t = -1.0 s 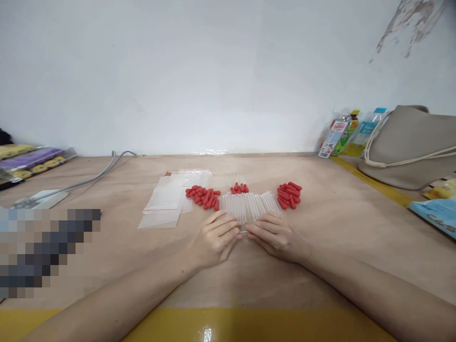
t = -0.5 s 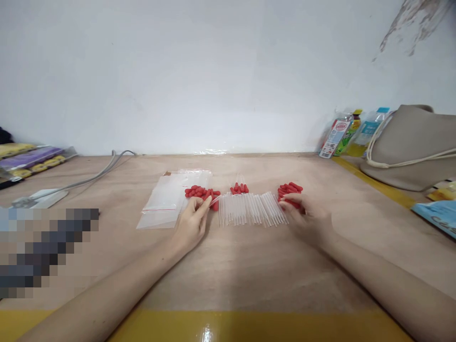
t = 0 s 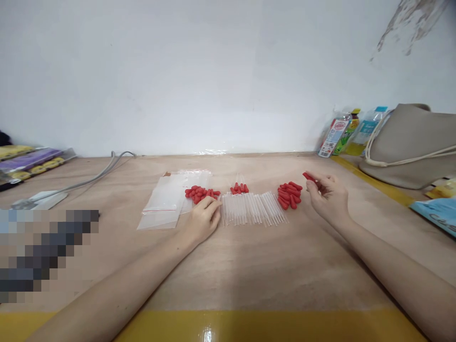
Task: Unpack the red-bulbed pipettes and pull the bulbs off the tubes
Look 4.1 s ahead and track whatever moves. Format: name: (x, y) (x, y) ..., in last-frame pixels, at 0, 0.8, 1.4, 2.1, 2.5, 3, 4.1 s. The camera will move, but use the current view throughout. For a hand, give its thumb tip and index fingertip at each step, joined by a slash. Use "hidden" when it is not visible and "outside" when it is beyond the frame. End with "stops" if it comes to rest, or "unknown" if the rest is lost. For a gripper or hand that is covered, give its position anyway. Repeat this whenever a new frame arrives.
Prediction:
red rubber bulb: (309, 177) (295, 185) (294, 185) hidden hidden hidden hidden
red rubber bulb: (242, 189) (242, 189) (242, 189) (242, 189) (242, 189) (254, 211) hidden
clear pipette tube: hidden hidden hidden hidden hidden (242, 208) (242, 235)
left hand: (219, 209)/(224, 205) (226, 216)/(229, 211) (226, 217)/(228, 213) (225, 217)/(228, 213) (225, 218)/(228, 213) (229, 220)/(235, 205) (232, 238)/(237, 236)
right hand: (309, 181)/(306, 174) (300, 189)/(298, 185) (304, 184)/(300, 183) (249, 183)/(252, 188) (246, 187)/(248, 187) (254, 213)/(250, 207) (255, 239)/(248, 234)

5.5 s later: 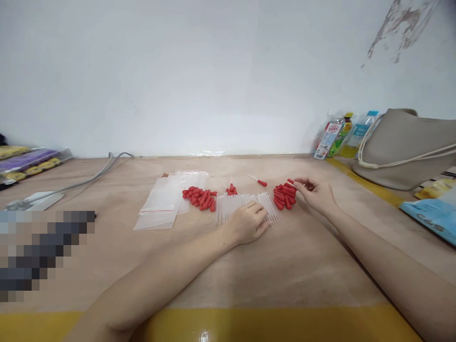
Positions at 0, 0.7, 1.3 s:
red-bulbed pipette: (259, 181) (259, 181) (253, 169)
left hand: (271, 223)/(266, 220) (234, 237)/(237, 236) (227, 231)/(233, 225)
right hand: (295, 183)/(294, 182) (281, 173)/(279, 174) (258, 174)/(261, 176)

